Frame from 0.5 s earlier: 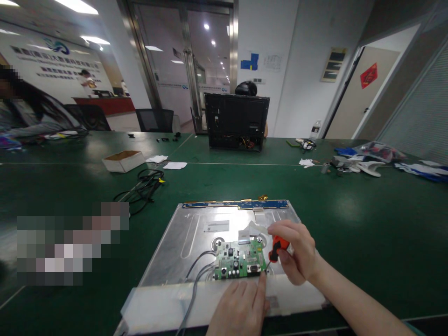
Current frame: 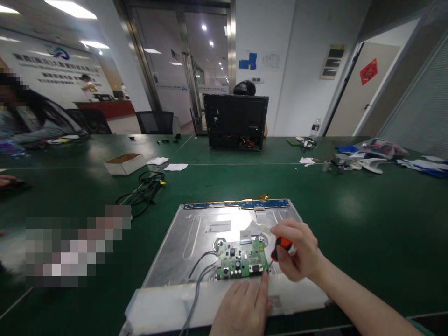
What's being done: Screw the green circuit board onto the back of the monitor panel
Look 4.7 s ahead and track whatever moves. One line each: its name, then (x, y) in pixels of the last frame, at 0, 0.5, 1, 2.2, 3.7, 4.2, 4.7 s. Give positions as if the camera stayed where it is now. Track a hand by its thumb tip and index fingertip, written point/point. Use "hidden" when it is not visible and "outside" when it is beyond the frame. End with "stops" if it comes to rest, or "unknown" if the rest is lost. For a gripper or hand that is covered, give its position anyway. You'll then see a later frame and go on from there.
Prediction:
right hand: (281, 249)/(270, 235) (275, 248)/(269, 236) (282, 248)/(269, 234) (271, 243)/(268, 234) (282, 248)/(268, 233) (273, 243)/(269, 236) (271, 242)/(267, 235)

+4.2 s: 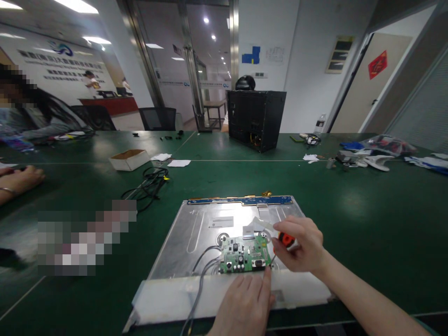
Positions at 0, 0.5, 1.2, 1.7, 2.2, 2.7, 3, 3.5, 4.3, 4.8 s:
orange and black screwdriver: (283, 243) (283, 242) (275, 249) (274, 239) (275, 240) (279, 240) (279, 244) (280, 245) (280, 241) (280, 248)
right hand: (277, 238)/(273, 232) (274, 237)/(271, 230) (258, 238)/(283, 245) (273, 247)/(270, 239) (274, 240)/(273, 236) (269, 245)/(279, 240) (275, 241)/(277, 237) (269, 240)/(277, 235) (278, 246)/(281, 245) (280, 259)/(281, 250)

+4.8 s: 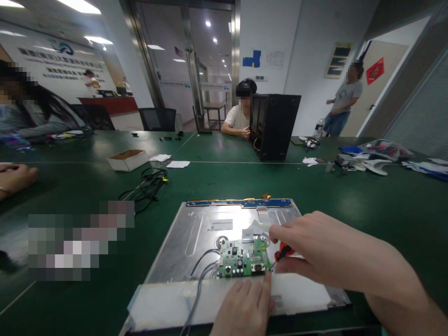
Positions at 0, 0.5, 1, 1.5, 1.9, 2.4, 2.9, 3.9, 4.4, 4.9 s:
right hand: (281, 264)/(282, 254) (286, 255)/(284, 256) (280, 251)/(281, 248) (289, 256)/(281, 252) (276, 246)/(281, 244) (283, 261)/(279, 255) (280, 249)/(280, 246) (267, 247)/(273, 240) (280, 252)/(277, 250) (269, 252)/(270, 244)

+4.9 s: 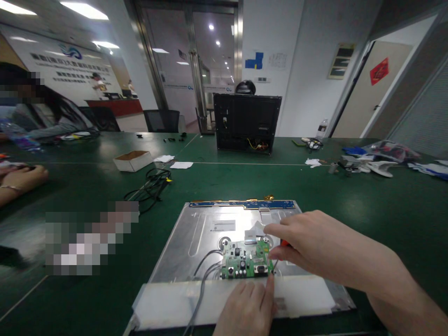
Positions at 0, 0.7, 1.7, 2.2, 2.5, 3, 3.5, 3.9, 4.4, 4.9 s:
right hand: (272, 253)/(273, 245) (280, 260)/(269, 250) (275, 252)/(280, 248) (278, 258)/(281, 250) (281, 251)/(282, 250) (276, 253)/(281, 247) (280, 256)/(281, 249) (285, 250)/(283, 249) (285, 258)/(283, 259) (280, 252)/(279, 248)

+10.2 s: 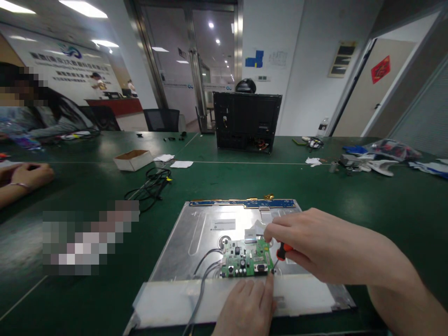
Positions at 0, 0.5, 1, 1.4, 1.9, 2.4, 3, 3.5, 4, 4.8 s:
left hand: (272, 297)/(274, 277) (274, 299)/(274, 278) (273, 298)/(275, 279) (271, 299)/(276, 291) (271, 277)/(275, 264) (275, 272)/(279, 267) (275, 271)/(279, 264) stops
right hand: (290, 250)/(282, 254) (282, 251)/(277, 250) (279, 263)/(277, 255) (287, 258)/(281, 262) (279, 251)/(277, 240) (285, 252)/(274, 247) (283, 252)/(275, 248) (289, 256)/(279, 254) (283, 250)/(276, 245) (299, 250)/(279, 253)

